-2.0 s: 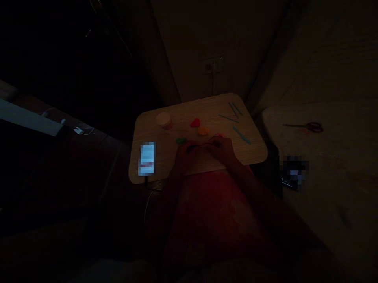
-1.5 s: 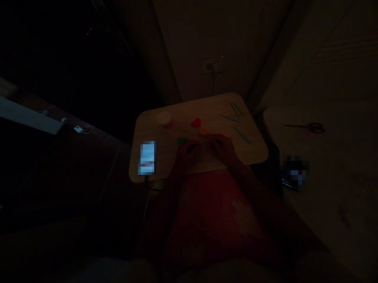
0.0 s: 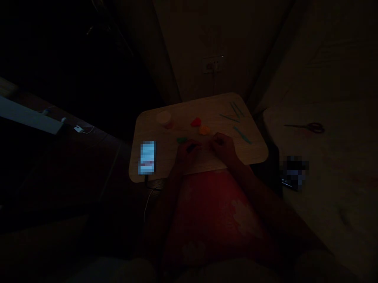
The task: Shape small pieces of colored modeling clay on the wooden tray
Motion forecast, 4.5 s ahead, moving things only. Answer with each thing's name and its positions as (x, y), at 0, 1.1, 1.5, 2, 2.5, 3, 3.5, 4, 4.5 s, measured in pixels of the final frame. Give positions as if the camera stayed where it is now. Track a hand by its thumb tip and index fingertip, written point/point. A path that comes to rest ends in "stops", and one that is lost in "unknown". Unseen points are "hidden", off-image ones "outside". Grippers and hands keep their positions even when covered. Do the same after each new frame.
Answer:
right hand: (207, 141)/(210, 145) (206, 142)/(207, 144) (207, 142)/(204, 138) (208, 139)/(208, 141) (208, 140)/(206, 141) (212, 136)/(212, 140) (209, 139)/(206, 140) (210, 137)/(211, 146) (211, 136)/(205, 138)

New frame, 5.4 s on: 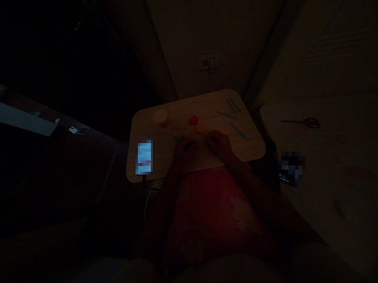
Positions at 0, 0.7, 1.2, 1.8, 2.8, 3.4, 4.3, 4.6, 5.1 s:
left hand: (196, 144)/(198, 143) (195, 144)/(194, 143) (193, 143)/(193, 142) (193, 143)/(192, 141) (199, 148)/(196, 140) (202, 149)/(199, 145) (195, 146)/(195, 144) stops
right hand: (205, 138)/(202, 141) (202, 145)/(198, 144) (203, 145)/(198, 142) (205, 147)/(198, 141) (199, 147)/(195, 145) (198, 145)/(201, 148) (206, 137)/(202, 138) (206, 138)/(203, 136) (208, 135)/(203, 134)

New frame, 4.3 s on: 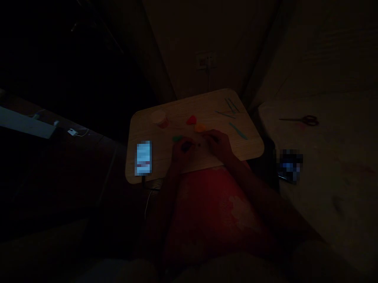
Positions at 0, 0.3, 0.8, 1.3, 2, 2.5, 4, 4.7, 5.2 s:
right hand: (205, 137)/(201, 138) (204, 138)/(202, 136) (206, 135)/(201, 134) (204, 137)/(205, 141) (203, 138)/(203, 140) (204, 137)/(203, 139) (210, 130)/(210, 138) (207, 134)/(203, 133) (208, 133)/(206, 139)

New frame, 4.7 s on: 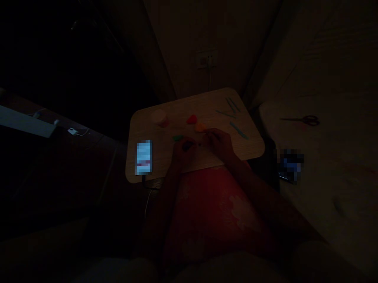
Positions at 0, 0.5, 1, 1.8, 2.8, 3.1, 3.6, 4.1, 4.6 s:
right hand: (208, 134)/(203, 132) (209, 132)/(207, 138) (207, 135)/(203, 134) (208, 134)/(204, 135) (208, 134)/(205, 130) (208, 133)/(207, 134) (207, 134)/(206, 135) (208, 134)/(205, 134) (211, 131)/(211, 139)

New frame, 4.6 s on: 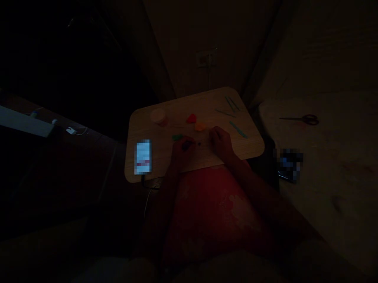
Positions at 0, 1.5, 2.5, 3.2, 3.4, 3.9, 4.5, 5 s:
right hand: (210, 130)/(210, 138) (209, 132)/(205, 129) (213, 128)/(212, 136) (209, 131)/(207, 133) (207, 133)/(206, 135) (208, 133)/(204, 129) (208, 131)/(211, 139) (207, 133)/(204, 134)

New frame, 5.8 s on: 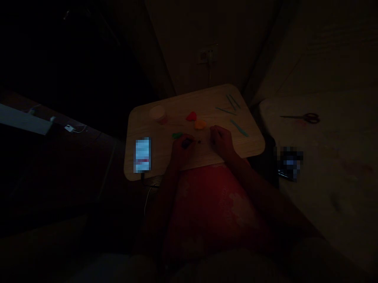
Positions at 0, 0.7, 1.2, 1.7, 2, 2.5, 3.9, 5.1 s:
right hand: (211, 126)/(214, 139) (207, 133)/(204, 131) (211, 128)/(208, 134) (207, 130)/(209, 136) (213, 126)/(212, 137) (209, 130)/(205, 129) (210, 127)/(212, 136) (207, 133)/(203, 132)

